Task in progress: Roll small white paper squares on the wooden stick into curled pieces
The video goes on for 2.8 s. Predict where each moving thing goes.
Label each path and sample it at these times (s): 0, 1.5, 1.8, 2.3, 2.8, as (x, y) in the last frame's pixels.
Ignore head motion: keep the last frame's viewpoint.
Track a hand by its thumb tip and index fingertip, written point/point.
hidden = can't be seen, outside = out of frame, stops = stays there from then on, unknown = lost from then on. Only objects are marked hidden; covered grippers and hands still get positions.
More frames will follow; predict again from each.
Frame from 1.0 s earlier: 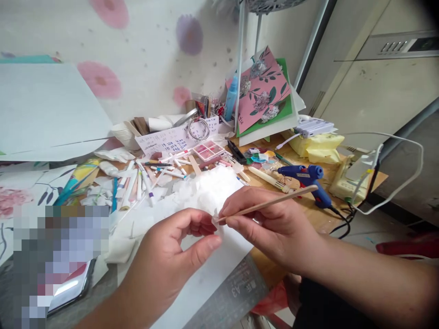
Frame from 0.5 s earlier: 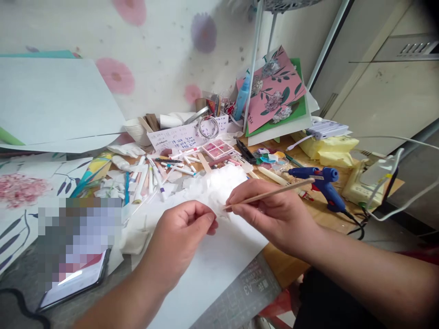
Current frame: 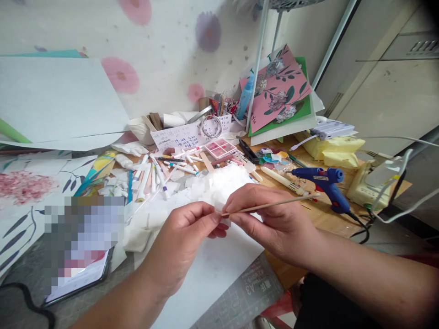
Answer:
thin wooden stick: (270, 205) (258, 173) (259, 167) (264, 192) (261, 200)
small white tissue square: (222, 216) (200, 213) hidden hidden hidden
left hand: (225, 211)/(228, 221) (204, 202)/(212, 192) (180, 199)/(187, 201) (166, 234)/(179, 228) (168, 220)/(173, 226)
right hand: (231, 216)/(226, 220) (236, 185)/(237, 185) (235, 173)/(238, 178) (228, 203)/(227, 206) (230, 218)/(228, 223)

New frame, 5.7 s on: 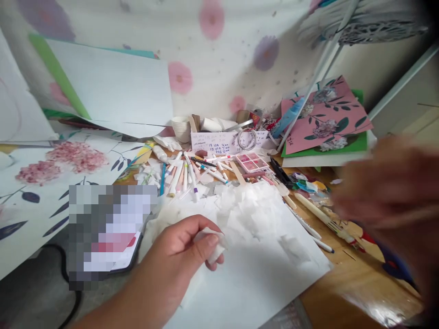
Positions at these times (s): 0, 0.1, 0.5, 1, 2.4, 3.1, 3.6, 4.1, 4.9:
thin wooden stick: hidden (341, 178) (278, 193) (278, 200) (281, 203) (282, 201) (275, 209) (277, 207) (279, 202)
layered white tissue square: (213, 245) (210, 245) (214, 248) (223, 257) (223, 253) (221, 242) (220, 244) (220, 243) (218, 234)
left hand: (219, 231)/(221, 246) (219, 232)/(221, 250) (221, 234)/(224, 243) (232, 243)/(233, 256) (233, 241)/(224, 248) (209, 226)/(203, 225) (218, 236)/(214, 250) (216, 235)/(215, 250) (213, 233)/(210, 250)

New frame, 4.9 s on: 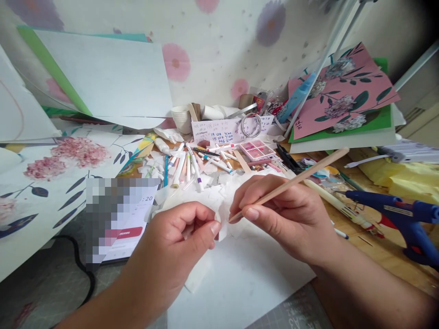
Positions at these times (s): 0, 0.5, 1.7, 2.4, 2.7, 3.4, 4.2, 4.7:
thin wooden stick: (289, 185) (296, 175) (277, 167) (312, 210) (315, 224) (315, 221) (264, 169) (291, 179)
layered white tissue square: (222, 222) (219, 213) (211, 203) (217, 209) (215, 212) (215, 213) (216, 208) (221, 219)
left hand: (217, 222)/(214, 238) (209, 217)/(212, 227) (204, 204)/(206, 219) (215, 213)/(219, 227) (216, 211)/(220, 226) (214, 215)/(216, 238) (208, 216)/(209, 231) (223, 225)/(220, 232)
right hand: (240, 214)/(245, 223) (252, 203)/(253, 206) (252, 188)/(257, 196) (232, 223)/(227, 226) (230, 230)/(222, 237) (233, 224)/(228, 230) (251, 185)/(252, 192) (247, 211)/(246, 212)

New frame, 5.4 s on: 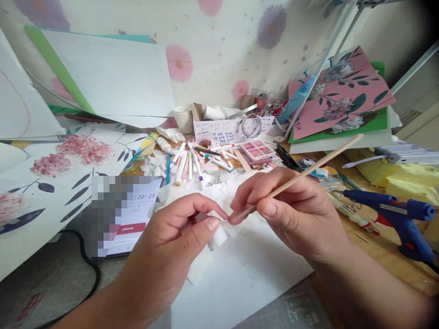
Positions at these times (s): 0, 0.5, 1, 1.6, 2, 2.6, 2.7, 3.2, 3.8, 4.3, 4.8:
thin wooden stick: (297, 178) (307, 188) (308, 190) (317, 234) (315, 243) (314, 241) (314, 241) (314, 240) (315, 240) (318, 230) (317, 212)
layered white tissue square: (215, 228) (215, 229) (215, 227) (202, 216) (202, 215) (202, 218) (202, 218) (202, 218) (206, 224) (216, 225) (216, 228)
left hand: (217, 217)/(224, 223) (225, 214)/(224, 226) (224, 212)/(223, 224) (212, 205)/(205, 207) (211, 202)/(205, 209) (212, 206)/(202, 213) (213, 206)/(202, 213) (214, 203)/(205, 212) (219, 208)/(210, 215) (225, 215)/(213, 209) (229, 218)/(214, 209)
right hand: (258, 212)/(252, 206) (257, 221)/(253, 220) (254, 221)/(251, 224) (236, 239)/(231, 234) (236, 239)/(231, 236) (235, 237)/(231, 238) (235, 235)/(231, 236) (237, 234)/(233, 236) (240, 230)/(233, 233) (238, 226)/(235, 229) (240, 226)/(241, 228)

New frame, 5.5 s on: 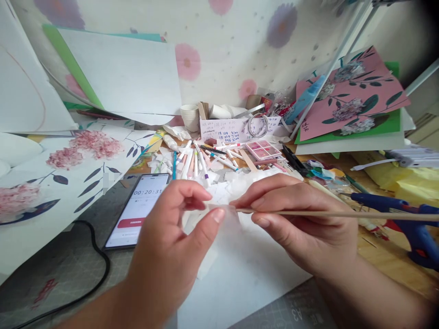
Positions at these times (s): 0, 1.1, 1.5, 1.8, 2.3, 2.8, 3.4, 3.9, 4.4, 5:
thin wooden stick: (338, 215) (339, 220) (322, 188) (324, 161) (278, 164) (298, 150) (302, 155) (288, 173) (293, 160) (280, 188)
layered white tissue square: (226, 218) (232, 220) (227, 207) (221, 197) (224, 198) (248, 175) hidden hidden hidden hidden
thin white tissue layer: hidden hidden (235, 206) (247, 187) (257, 190) (271, 177) hidden hidden hidden hidden
thick stack of white tissue squares: hidden hidden hidden hidden (210, 224) (207, 224) (204, 224) (208, 217) (213, 208) (215, 211)
left hand: (219, 208)/(209, 205) (220, 210)/(227, 226) (218, 203)/(219, 223) (208, 193)/(212, 209) (215, 196)/(214, 210) (248, 175)/(245, 163) (196, 226)/(211, 224) (203, 218)/(207, 230) (203, 196)/(201, 201) (212, 208)/(209, 199)
right hand: (248, 218)/(250, 221) (247, 219)/(245, 223) (253, 202)/(255, 203) (270, 174)/(278, 177) (267, 184)/(267, 187) (278, 158)/(276, 160) (267, 170)/(268, 176) (251, 191)/(257, 200) (256, 180)/(257, 185) (250, 212)/(254, 218)

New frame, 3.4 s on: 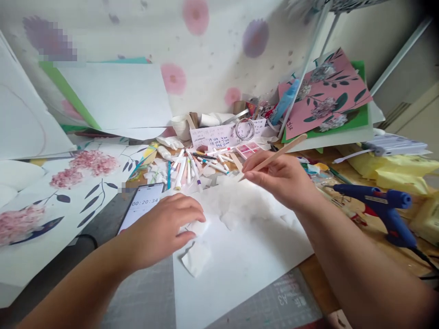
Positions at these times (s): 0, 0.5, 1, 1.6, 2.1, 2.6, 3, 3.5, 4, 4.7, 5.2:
thin wooden stick: (272, 157) (257, 175) (254, 165) (251, 189) (306, 193) (287, 206) (287, 202) (280, 204) (288, 208) (282, 212) (302, 238)
thick stack of white tissue squares: (198, 227) (199, 220) (200, 212) (202, 214) (246, 223) (227, 219) (225, 218) (224, 224) (229, 223) (230, 224) (223, 219)
left hand: (190, 229)/(204, 226) (196, 222)/(200, 232) (190, 202)/(189, 207) (199, 211)/(196, 204) (241, 215)/(242, 218) (228, 210)/(225, 211) (234, 223)/(230, 210) (232, 227)/(226, 221) (225, 222)/(236, 228) (228, 224)/(230, 220) (226, 222)/(226, 226)
right hand: (245, 174)/(247, 178) (230, 193)/(234, 201) (227, 184)/(229, 189) (228, 212)/(231, 217) (277, 216)/(279, 217) (255, 231)/(260, 230) (255, 227)/(259, 228) (258, 229)/(263, 227) (262, 236)/(267, 235) (263, 237)/(271, 238) (266, 268)/(273, 275)

